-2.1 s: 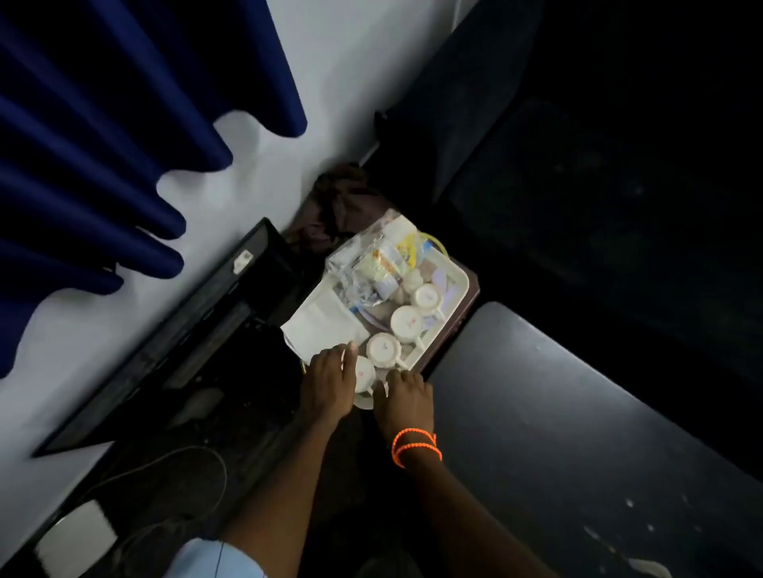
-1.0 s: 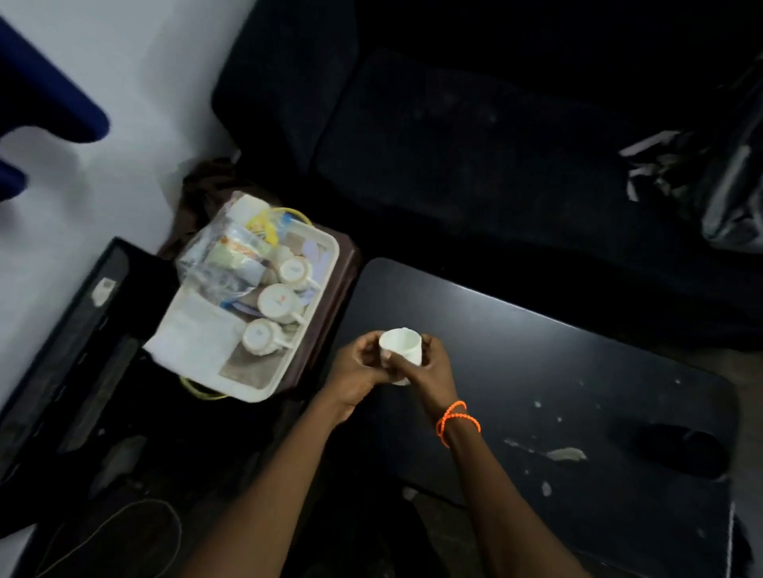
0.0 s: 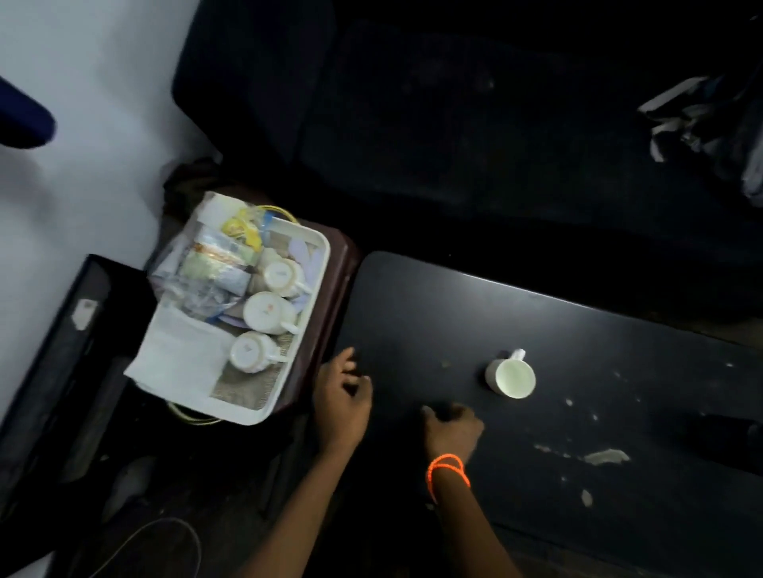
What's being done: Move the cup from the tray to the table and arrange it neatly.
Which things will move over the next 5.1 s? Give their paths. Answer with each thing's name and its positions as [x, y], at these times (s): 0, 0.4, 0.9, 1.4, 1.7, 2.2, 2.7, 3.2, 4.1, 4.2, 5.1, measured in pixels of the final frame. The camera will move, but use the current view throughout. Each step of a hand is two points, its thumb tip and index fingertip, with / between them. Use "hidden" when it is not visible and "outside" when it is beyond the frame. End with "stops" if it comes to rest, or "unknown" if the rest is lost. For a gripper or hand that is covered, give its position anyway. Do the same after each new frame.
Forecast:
white fluted teacup: [253, 353] [254, 350] [274, 371] [459, 401] [483, 404] stops
plain white mug: [269, 313] [269, 313] [269, 313] [269, 313] [269, 313] [269, 313] [265, 322] [384, 357] [446, 371] stops
white fluted teacup: [283, 277] [283, 277] [283, 277] [283, 277] [283, 277] [283, 277] [283, 277] [283, 277] [283, 277] [283, 277] [352, 276]
left hand: [364, 381]/[355, 353] [217, 334]/[244, 344] [254, 353]/[271, 343] [442, 401]/[450, 385] [466, 412]/[475, 385] [355, 367]/[362, 348] [246, 298]/[258, 312] [383, 373]/[370, 339] [351, 344]/[355, 321] [305, 321]/[307, 304] [340, 274]/[343, 266]
right hand: [423, 412]/[448, 410] [253, 388]/[271, 345] [272, 366]/[307, 344] [437, 407]/[468, 403] [462, 407]/[492, 407] [409, 409]/[429, 419] [263, 341]/[279, 310] [399, 353]/[391, 349] [383, 377]/[404, 373] [352, 364]/[372, 351] [356, 289]/[385, 284]

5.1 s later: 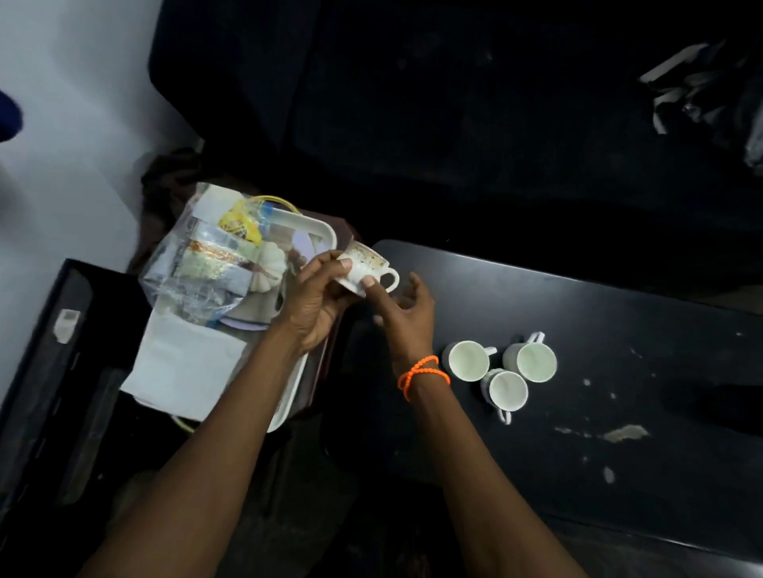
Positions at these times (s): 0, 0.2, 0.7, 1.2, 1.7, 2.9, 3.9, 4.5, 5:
white fluted teacup: [505, 390] [505, 390] [505, 390] [505, 390] [505, 390] [488, 440] [489, 472] stops
white fluted teacup: [362, 268] [448, 304] [589, 413] [558, 401] [558, 401] [558, 401] [558, 402] [563, 464] [566, 488]
left hand: [351, 267]/[352, 258] [435, 293]/[444, 284] [529, 362]/[537, 357] [488, 417]/[482, 396] [494, 414]/[494, 378] [471, 471]/[478, 426] [541, 415]/[539, 402] [566, 511]/[567, 464] [564, 541]/[558, 476]
right hand: [369, 282]/[396, 274] [436, 319]/[452, 302] [560, 404]/[593, 415] [525, 414]/[556, 417] [531, 429]/[533, 438] [490, 471]/[499, 440] [575, 417]/[572, 399] [587, 470]/[572, 453] [593, 495]/[580, 479]

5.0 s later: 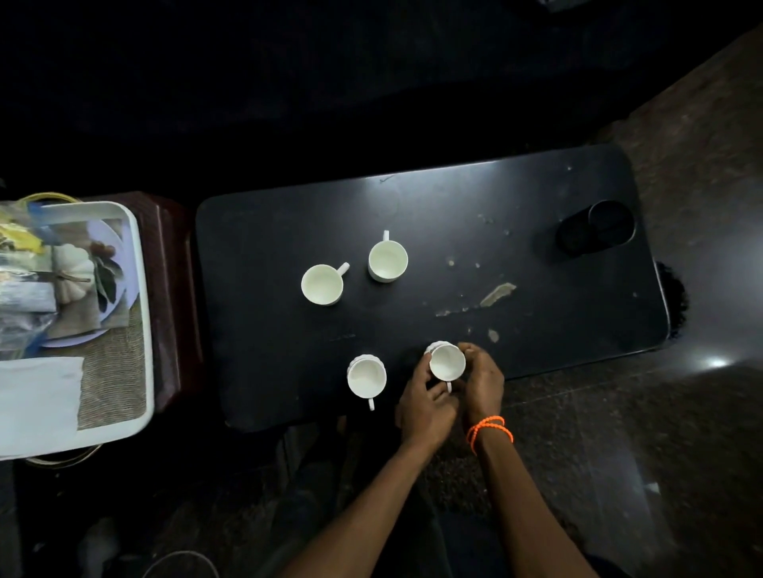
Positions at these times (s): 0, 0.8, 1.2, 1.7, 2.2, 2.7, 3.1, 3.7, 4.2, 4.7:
plain white mug: [387, 261] [388, 255] [420, 275] stops
plain white mug: [322, 285] [322, 285] [322, 285] [322, 285] [322, 285] [335, 290] [339, 287] stops
left hand: [452, 405]/[439, 354] [391, 269]/[374, 246] [404, 298]/[416, 271] [408, 306]/[419, 272] [298, 293]/[300, 256] [334, 311]/[329, 282] [332, 308]/[331, 276] [362, 307]/[329, 265] [372, 336]/[319, 314] [389, 380]/[356, 345]
right hand: [466, 356]/[454, 348] [404, 248]/[393, 246] [440, 272]/[435, 259] [448, 261]/[433, 263] [359, 301]/[353, 297] [351, 301]/[347, 284] [349, 302]/[349, 284] [400, 289]/[436, 262] [410, 330]/[460, 310] [416, 364]/[445, 339]

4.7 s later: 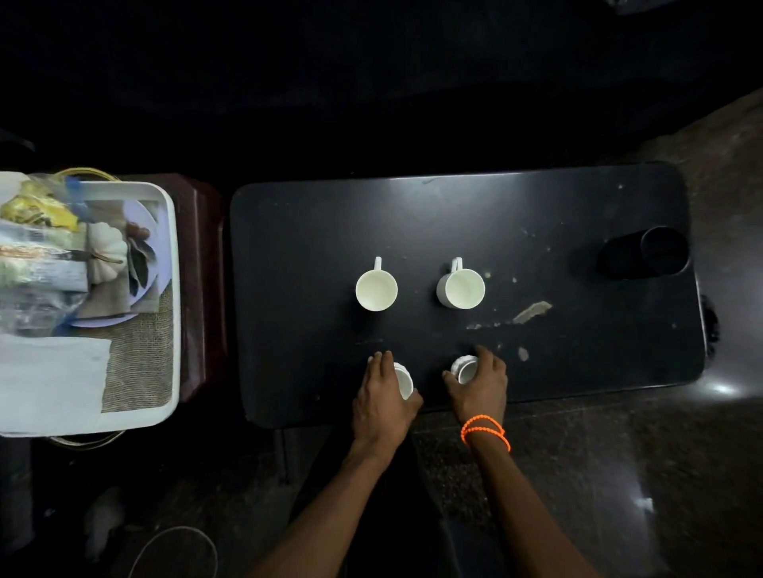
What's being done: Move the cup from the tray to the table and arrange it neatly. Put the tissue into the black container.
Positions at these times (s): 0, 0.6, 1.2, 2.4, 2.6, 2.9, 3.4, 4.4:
white fluted teacup: [399, 381] [386, 389] stops
white tissue: [50, 384] [50, 384] [50, 384] [50, 384] [40, 384] [35, 385] [139, 299] [629, 231]
left hand: [416, 392]/[384, 352] [378, 330]/[344, 300] [375, 309]/[360, 277] outside [9, 412]/[21, 416] outside [40, 289]/[108, 283] [623, 247]/[613, 225]
right hand: [443, 377]/[475, 354] [420, 331]/[437, 311] [393, 313]/[387, 279] [71, 364]/[75, 341] [50, 372]/[65, 338] [40, 365]/[58, 356] [147, 302]/[160, 291] [645, 269]/[649, 245]

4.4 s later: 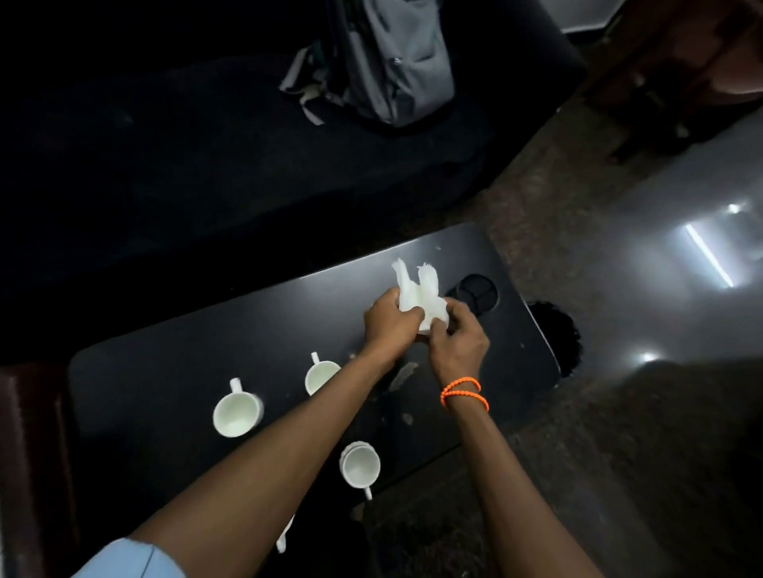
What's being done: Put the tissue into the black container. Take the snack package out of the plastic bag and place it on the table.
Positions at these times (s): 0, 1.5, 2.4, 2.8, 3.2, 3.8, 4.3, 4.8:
white tissue: [421, 296] [499, 289] [480, 292] [461, 342] [437, 388] [425, 380] stops
black cylindrical container: [472, 296] [472, 296] [462, 307] [443, 350] [418, 386] [409, 385] stops
left hand: [419, 310]/[412, 292] [486, 294]/[479, 298] [447, 327]/[459, 294] [436, 370]/[436, 333] [415, 415]/[414, 377] [397, 410]/[385, 378] [243, 371]/[242, 340] outside
right hand: [439, 324]/[436, 303] [529, 283]/[521, 270] [513, 282]/[486, 294] [496, 326]/[465, 336] [482, 369]/[445, 372] [485, 357]/[454, 365] [272, 278]/[281, 280] outside

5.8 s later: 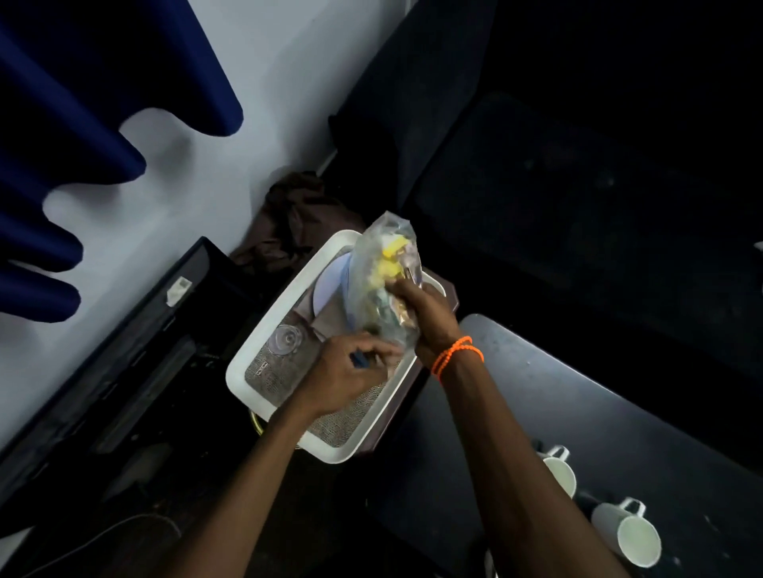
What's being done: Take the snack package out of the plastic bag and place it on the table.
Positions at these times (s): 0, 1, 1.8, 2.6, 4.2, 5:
clear plastic zip bag: [384, 286] [397, 359] [492, 384] [466, 437] [462, 406] [466, 458]
green snack packet: hidden hidden [489, 408] hidden [528, 395] [528, 395]
yellow and white snack packets: [389, 260] hidden [497, 346] [469, 407] [464, 401] [500, 392]
left hand: [392, 370]/[400, 357] [422, 334]/[425, 345] [461, 343]/[452, 349] [448, 390]/[435, 405] [441, 358]/[435, 371] [434, 390]/[434, 413]
right hand: [385, 288]/[383, 293] [443, 331]/[407, 338] [559, 387]/[551, 377] [454, 426]/[449, 424] [467, 431]/[461, 402] [534, 401]/[550, 392]

